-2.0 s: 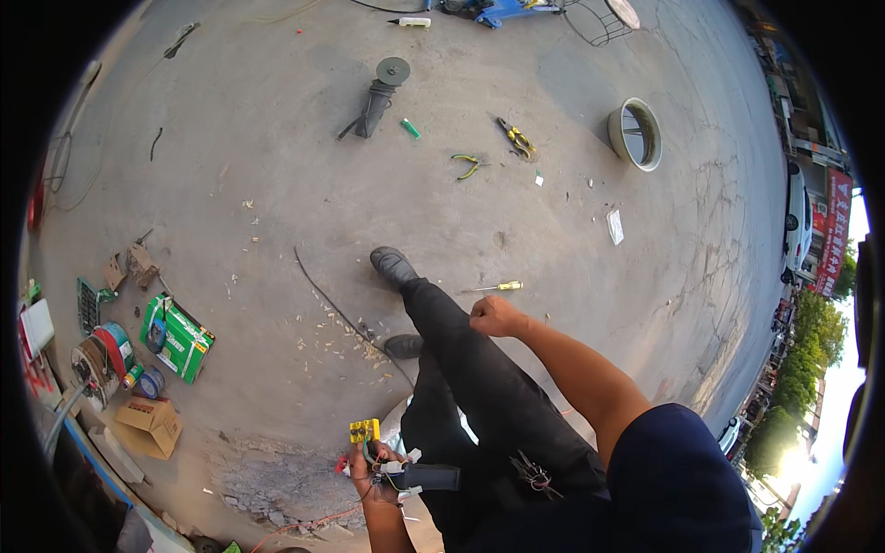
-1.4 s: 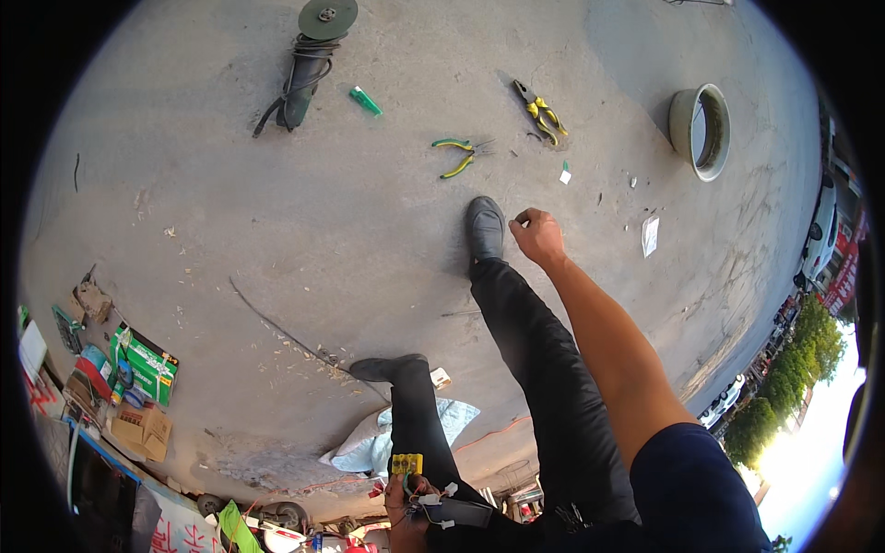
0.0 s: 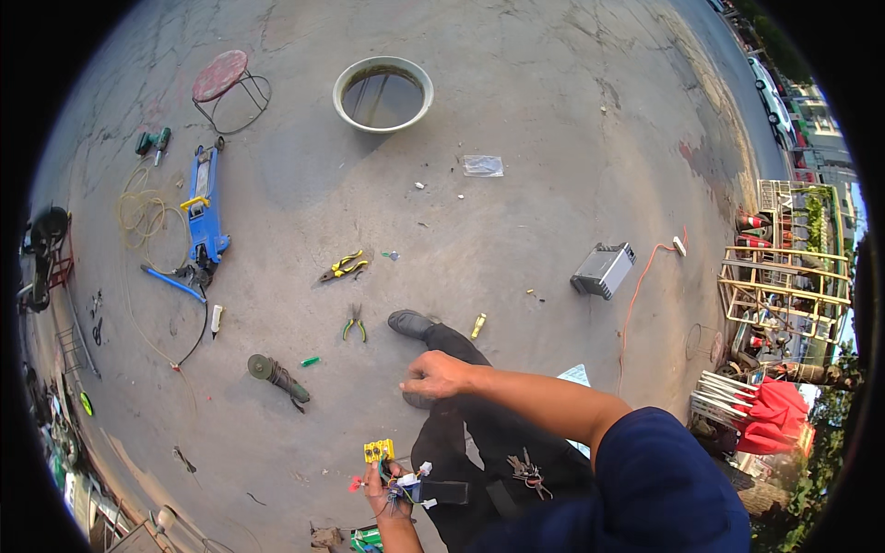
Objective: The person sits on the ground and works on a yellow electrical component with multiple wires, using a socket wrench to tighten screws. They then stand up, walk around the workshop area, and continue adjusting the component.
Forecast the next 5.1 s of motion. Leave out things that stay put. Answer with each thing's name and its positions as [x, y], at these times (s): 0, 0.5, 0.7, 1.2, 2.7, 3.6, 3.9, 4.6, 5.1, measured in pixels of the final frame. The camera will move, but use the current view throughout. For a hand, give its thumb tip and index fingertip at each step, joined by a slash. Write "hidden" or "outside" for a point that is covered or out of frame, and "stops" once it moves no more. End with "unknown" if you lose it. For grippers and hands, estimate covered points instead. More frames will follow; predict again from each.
black controller with wires and yellow terminal block: [412, 484] [355, 468] [366, 387] [447, 163] outside [521, 40] [491, 35] [580, 30] [635, 6]
small metal socket wrench: hidden [561, 369] [577, 350] [623, 276] [643, 108] [556, 140] [552, 137] [660, 79] [686, 94]
left hand: [368, 464]/[380, 464] [296, 450]/[313, 436] [293, 356]/[317, 340] [402, 96]/[423, 98] outside [513, 30]/[524, 33] [483, 24]/[498, 27] [581, 23]/[578, 32] outside/[638, 2]
right hand: [408, 389]/[426, 385] [561, 359]/[554, 374] [579, 326]/[573, 347] [629, 263]/[618, 280] [641, 104]/[639, 103] [555, 137]/[554, 142] [551, 134]/[549, 140] [659, 78]/[660, 78] [688, 93]/[683, 91]

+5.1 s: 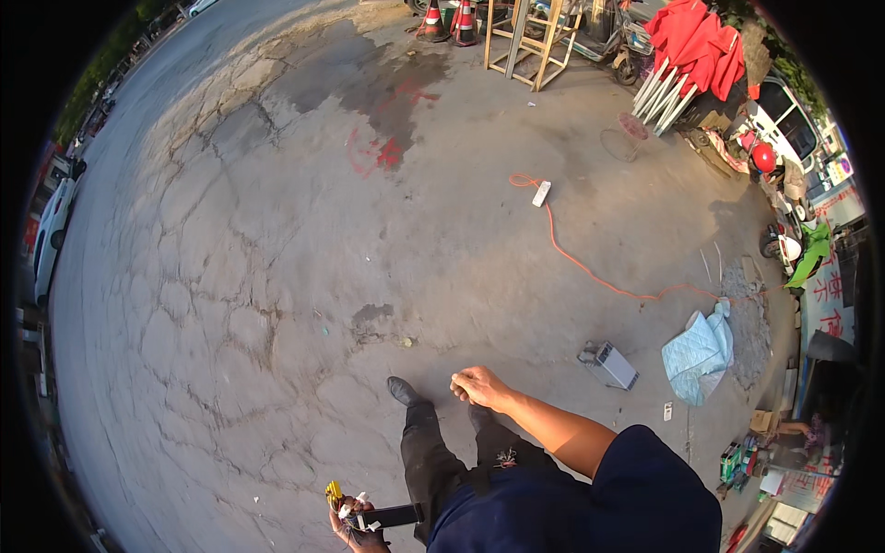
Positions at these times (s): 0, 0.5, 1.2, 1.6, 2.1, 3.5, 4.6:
black controller with wires and yellow terminal block: [371, 517] [274, 388] [300, 190] [323, 139] [359, 112] [372, 163] [328, 59]
small metal socket wrench: [458, 386] [472, 326] [467, 164] [472, 140] [477, 119] [423, 123] [466, 108]
left hand: [326, 508]/[337, 499] [236, 375]/[245, 369] [268, 172]/[286, 168] [299, 127]/[312, 124] [350, 107]/[358, 109] [364, 160]/[373, 164] [308, 52]/[320, 50]
right hand: [451, 376]/[454, 391] [471, 304]/[470, 330] [470, 153]/[461, 157] [490, 107]/[490, 112] [469, 118]/[475, 122] [419, 121]/[422, 126] [465, 104]/[466, 106]

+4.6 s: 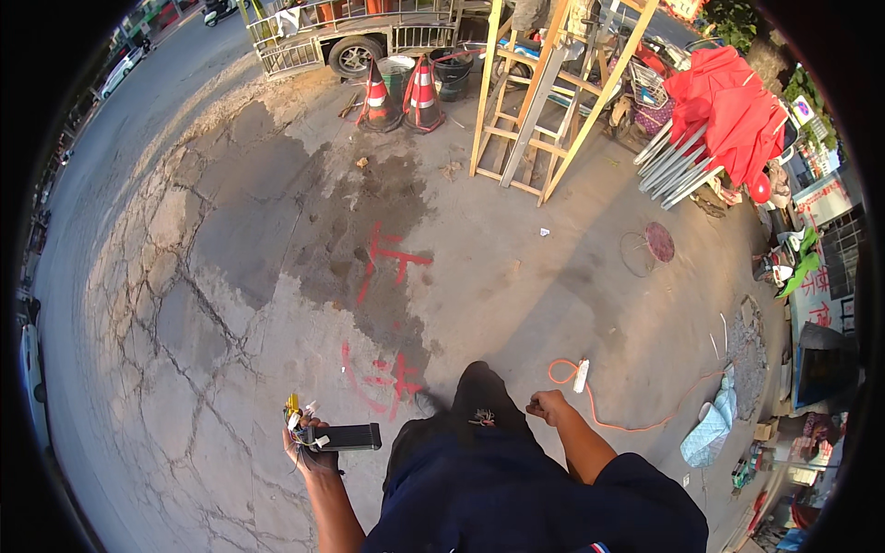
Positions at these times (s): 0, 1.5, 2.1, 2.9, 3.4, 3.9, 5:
black controller with wires and yellow terminal block: [329, 435] [321, 455] [306, 469] outside outside outside outside
small metal socket wrench: [534, 405] [401, 280] hidden hidden hidden [241, 526] outside
left hand: [282, 426]/[296, 410] [289, 488]/[282, 469] [280, 501]/[275, 487] outside outside outside outside
right hand: [530, 395]/[531, 398] [393, 277]/[399, 281] [399, 281]/[416, 280] [311, 386]/[319, 373] [221, 455]/[225, 447] [237, 529]/[241, 526] outside

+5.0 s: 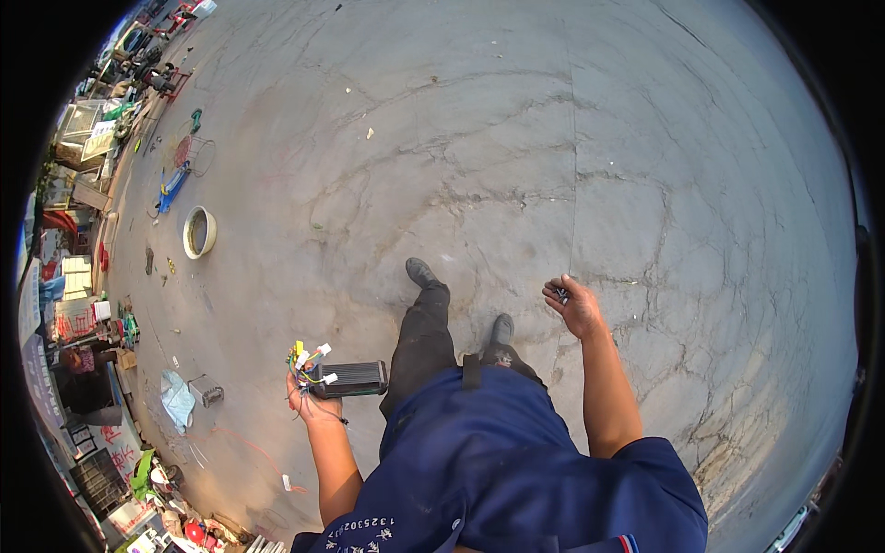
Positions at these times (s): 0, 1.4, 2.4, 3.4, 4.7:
black controller with wires and yellow terminal block: [335, 377] [208, 143] [210, 55] [199, 50] [175, 52]
small metal socket wrench: [560, 292] [368, 55] outside outside [214, 7]
left hand: [289, 366]/[297, 351] [182, 146]/[193, 139] [190, 60]/[196, 55] [181, 61]/[185, 58] [160, 61]/[162, 62]
right hand: [565, 274]/[553, 281] [367, 49]/[366, 57] outside outside [212, 9]/[214, 7]

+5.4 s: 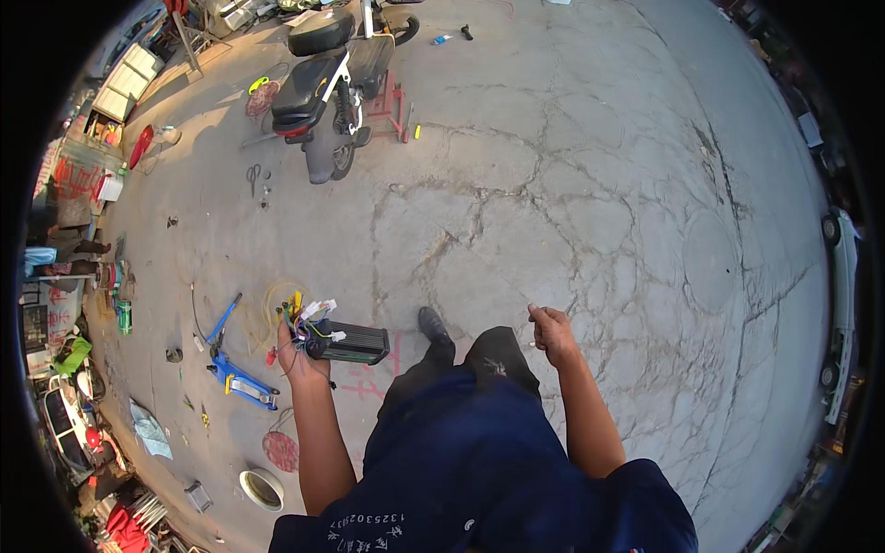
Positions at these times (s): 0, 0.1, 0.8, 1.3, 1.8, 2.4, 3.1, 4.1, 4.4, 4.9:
black controller with wires and yellow terminal block: [333, 337] [324, 319] [345, 201] [364, 157] [359, 154] [365, 161] [346, 214] [221, 323] [197, 335] [150, 289]
small metal socket wrench: [536, 336] [536, 318] hidden hidden hidden hidden hidden hidden hidden hidden
left hand: [281, 318]/[295, 306] [274, 298]/[287, 286] [291, 168]/[312, 163] [322, 122]/[342, 118] [315, 115]/[336, 113] [326, 122]/[338, 130] [299, 189]/[310, 195] [196, 325]/[204, 325] [176, 344]/[181, 344] [137, 292]/[143, 292]
right hand: [532, 307]/[534, 321] [532, 286]/[534, 301] [560, 205]/[564, 218] [551, 255]/[554, 267] [558, 213]/[560, 225] [548, 226]/[551, 237] [539, 211]/[544, 220] [324, 209]/[341, 207] [256, 223]/[270, 221] [206, 172]/[218, 170]

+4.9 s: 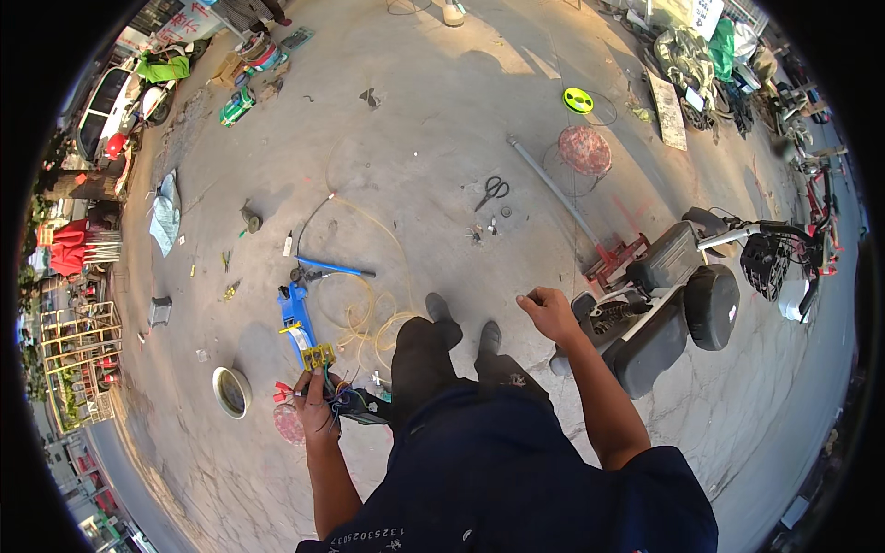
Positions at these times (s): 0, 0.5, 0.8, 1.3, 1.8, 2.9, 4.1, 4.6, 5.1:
black controller with wires and yellow terminal block: [346, 397] [315, 198] [307, 149] [315, 73] [310, 50] [263, 172] [323, 194] [436, 173] [431, 170]
small metal socket wrench: hidden hidden hidden hidden hidden [477, 163] [392, 48] [349, 54] [354, 56]
left hand: [316, 369]/[324, 368] [306, 173]/[322, 175] [304, 135]/[320, 135] [317, 60]/[323, 71] [308, 24]/[314, 35] [262, 152]/[265, 160] [304, 184]/[316, 195] [410, 177]/[428, 187] [404, 172]/[419, 181]
right hand: [520, 301]/[528, 307] [373, 175]/[384, 181] [323, 105]/[330, 118] [326, 47]/[334, 54] [417, 47]/[416, 57] [476, 151]/[474, 162] [381, 52]/[388, 50] [338, 64]/[346, 60] [344, 64]/[353, 60]

